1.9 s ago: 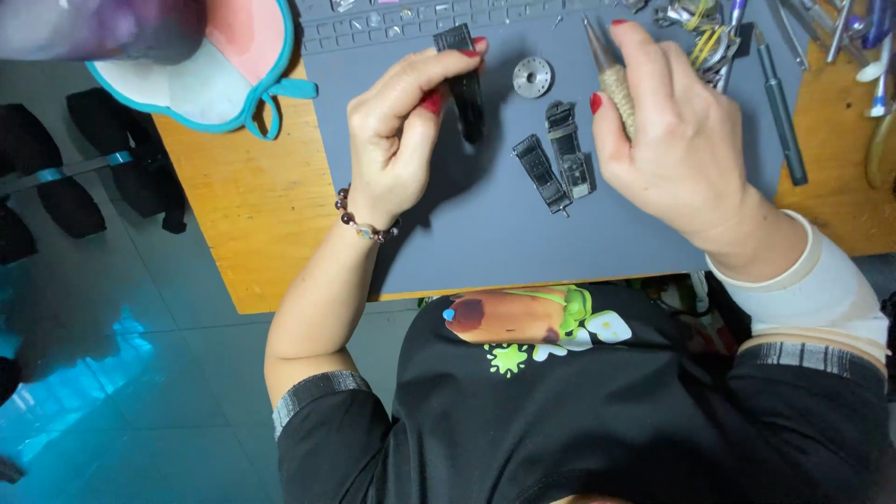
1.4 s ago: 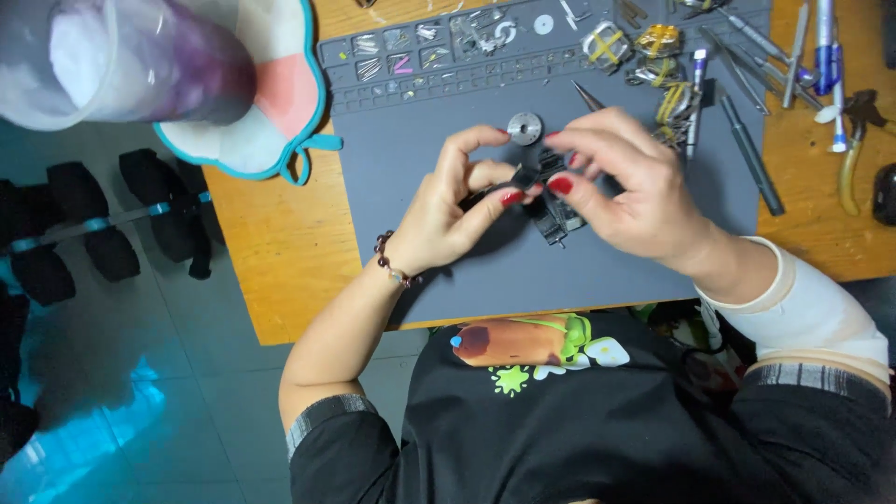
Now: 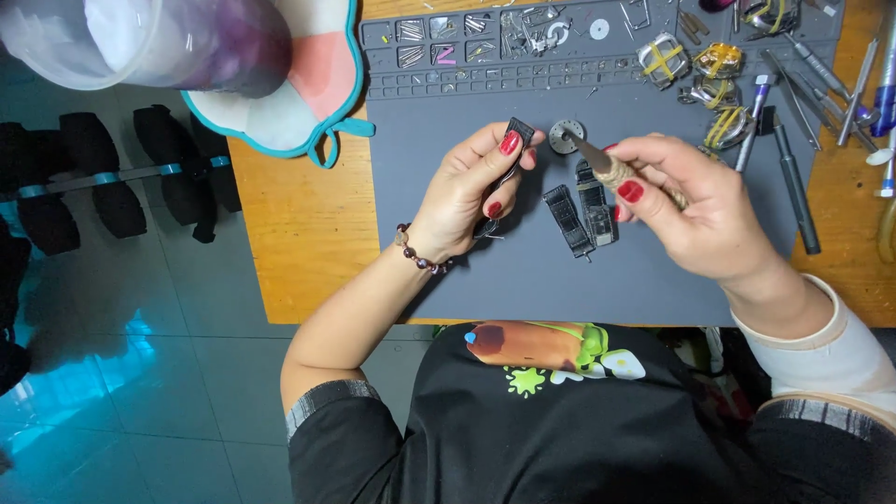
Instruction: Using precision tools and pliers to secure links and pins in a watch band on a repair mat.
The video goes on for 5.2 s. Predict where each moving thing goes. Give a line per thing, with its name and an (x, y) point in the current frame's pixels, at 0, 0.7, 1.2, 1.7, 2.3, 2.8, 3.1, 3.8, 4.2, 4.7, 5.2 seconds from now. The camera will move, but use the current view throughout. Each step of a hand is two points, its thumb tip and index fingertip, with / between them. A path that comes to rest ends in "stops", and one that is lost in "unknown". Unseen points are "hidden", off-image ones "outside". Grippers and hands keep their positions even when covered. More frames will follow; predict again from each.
long black leather watch strap: (504, 168) (511, 154) (519, 155) (516, 162) (524, 165) (522, 151) (489, 149) (508, 161) (517, 139) (510, 147) (501, 146)
twine-wrapped pointed tool: (616, 174) (599, 162) (602, 188) (599, 188) (607, 181) (598, 179) (611, 166) (602, 179) (591, 164) (571, 174) (581, 184)
left hand: (514, 141)/(525, 155) (517, 137)/(540, 131) (528, 162)/(548, 150) (527, 165)/(548, 158) (551, 182)/(525, 133) (538, 164)/(520, 130) (488, 120)/(505, 92) (513, 135)/(527, 145) (517, 147)/(528, 154) (513, 154)/(524, 167) (508, 151)/(521, 166)
right hand: (628, 189)/(612, 156) (614, 170)/(607, 153) (591, 203)/(592, 167) (589, 200)/(594, 166) (594, 198)/(600, 161) (607, 195)/(588, 164) (619, 187)/(611, 148) (598, 193)/(596, 158) (597, 177)/(587, 161) (585, 189)/(583, 170) (582, 193)/(580, 167)

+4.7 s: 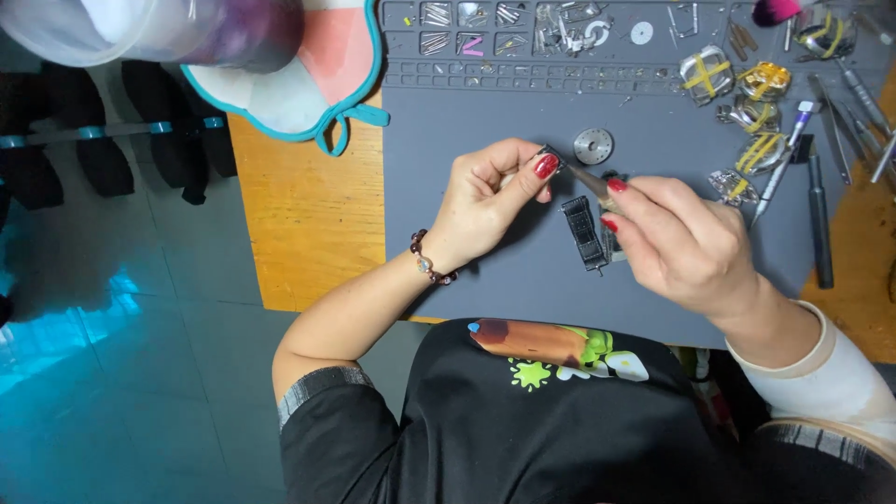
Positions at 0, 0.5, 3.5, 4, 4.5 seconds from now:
long black leather watch strap: (542, 157) (533, 155) (442, 199) (446, 195) (458, 209)
left hand: (545, 165)/(553, 178) (541, 163)/(551, 179) (456, 146)/(457, 179) (452, 138)/(461, 171) (485, 158)/(503, 177)

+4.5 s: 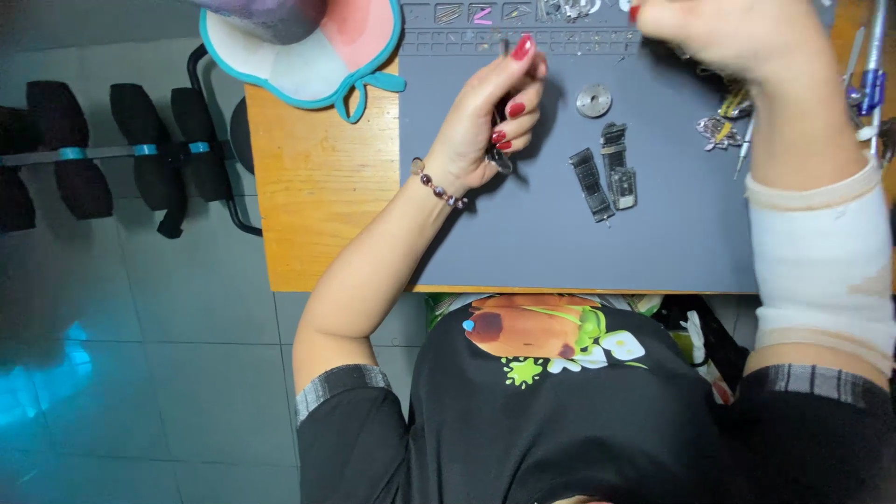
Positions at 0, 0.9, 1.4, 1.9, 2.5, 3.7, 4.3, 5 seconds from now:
long black leather watch strap: (500, 115) (553, 113) (592, 66) hidden hidden hidden hidden hidden
twine-wrapped pointed tool: hidden (666, 96) (710, 57) (648, 72) (642, 80) (684, 47) (649, 53) (654, 46)
tiny metal pin: hidden (603, 109) (641, 65) (601, 79) (589, 78) hidden hidden hidden
left hand: (528, 54)/(541, 79) (597, 110)/(593, 128) (596, 71)/(596, 75) (598, 78)/(586, 81) (585, 77)/(570, 83) (596, 72)/(589, 74) (582, 69)/(578, 71) (590, 66)/(583, 69)
right hand: (636, 27)/(637, 23) (607, 105)/(607, 99) (645, 52)/(653, 55) (608, 58)/(610, 66) (603, 66)/(605, 68) (672, 41)/(674, 21) (635, 71)/(651, 50) (628, 70)/(656, 46)

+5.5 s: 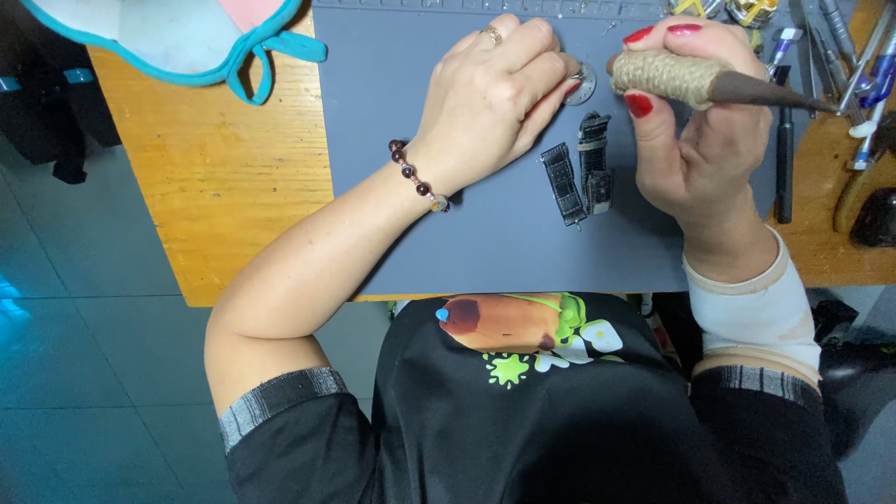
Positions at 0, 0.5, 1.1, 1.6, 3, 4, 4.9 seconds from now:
twine-wrapped pointed tool: (689, 80) (651, 70) (682, 71) (653, 72) (669, 76) (654, 70) (669, 60)
left hand: (576, 75)/(566, 73) (575, 74)/(564, 72) (576, 73)/(564, 71) (576, 72)/(570, 66) (582, 66)/(572, 67) (585, 66)/(577, 64) (620, 88)/(626, 71)
right hand: (642, 89)/(659, 46) (618, 89)/(636, 43) (634, 87)/(659, 47) (620, 90)/(628, 53) (630, 90)/(648, 50) (626, 88)/(642, 51) (632, 71)/(619, 76)

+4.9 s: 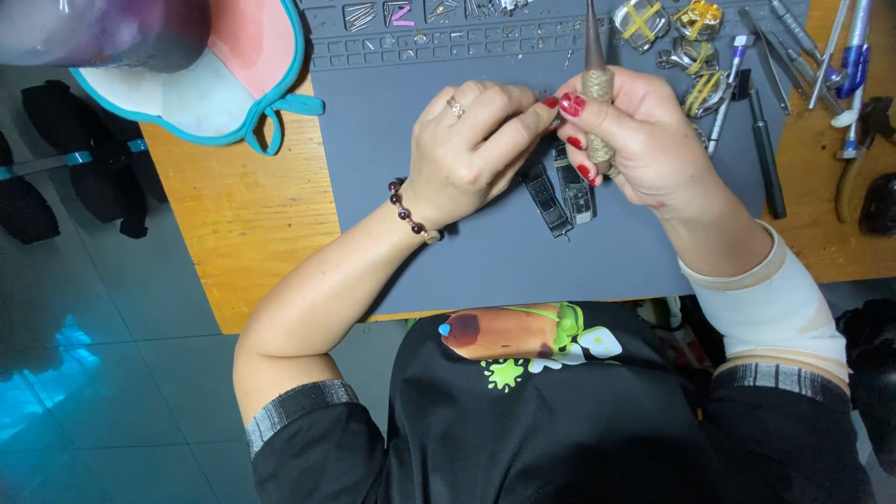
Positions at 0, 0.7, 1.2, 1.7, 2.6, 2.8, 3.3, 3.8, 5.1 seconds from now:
twine-wrapped pointed tool: (598, 90) (571, 107) (636, 65) (615, 91) (582, 99) (577, 97) (599, 102) (616, 115) hidden
tiny metal pin: hidden (526, 119) (531, 100) hidden hidden hidden hidden hidden hidden
left hand: (540, 120)/(547, 106) (539, 115)/(524, 116) (522, 101)/(517, 104) (511, 97)/(523, 104) (499, 93)/(509, 107) (497, 94)/(507, 108) (498, 94)/(508, 107) (514, 99)/(519, 111) (451, 75)/(458, 67)
right hand: (567, 102)/(559, 107) (546, 116)/(548, 113) (639, 31)/(623, 36) (581, 98)/(588, 69) (556, 110)/(557, 84) (557, 108)/(564, 80) (556, 112)/(561, 81) (569, 111)/(576, 89) (587, 117)/(589, 117)

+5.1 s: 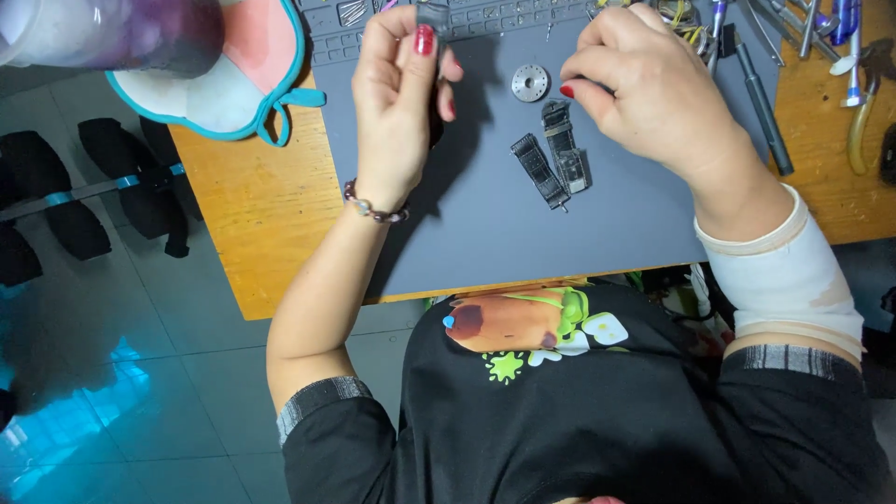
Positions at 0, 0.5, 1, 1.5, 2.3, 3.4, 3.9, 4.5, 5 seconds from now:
long black leather watch strap: (434, 95) (427, 90) (446, 107) (436, 122) (454, 123) (465, 112) (425, 107) (500, 79) (529, 112)
short black watch strap piece: (539, 172) (539, 172) (539, 172) (539, 172) (539, 172) (539, 202) (644, 103) (601, 62) (581, 80)
left hand: (425, 37)/(433, 31) (417, 57)/(418, 37) (446, 74)/(450, 72) (435, 73)/(443, 77) (454, 95)/(456, 69) (449, 107)/(446, 51) (412, 97)/(390, 81) (470, 77)/(457, 60) (511, 114)/(520, 118)

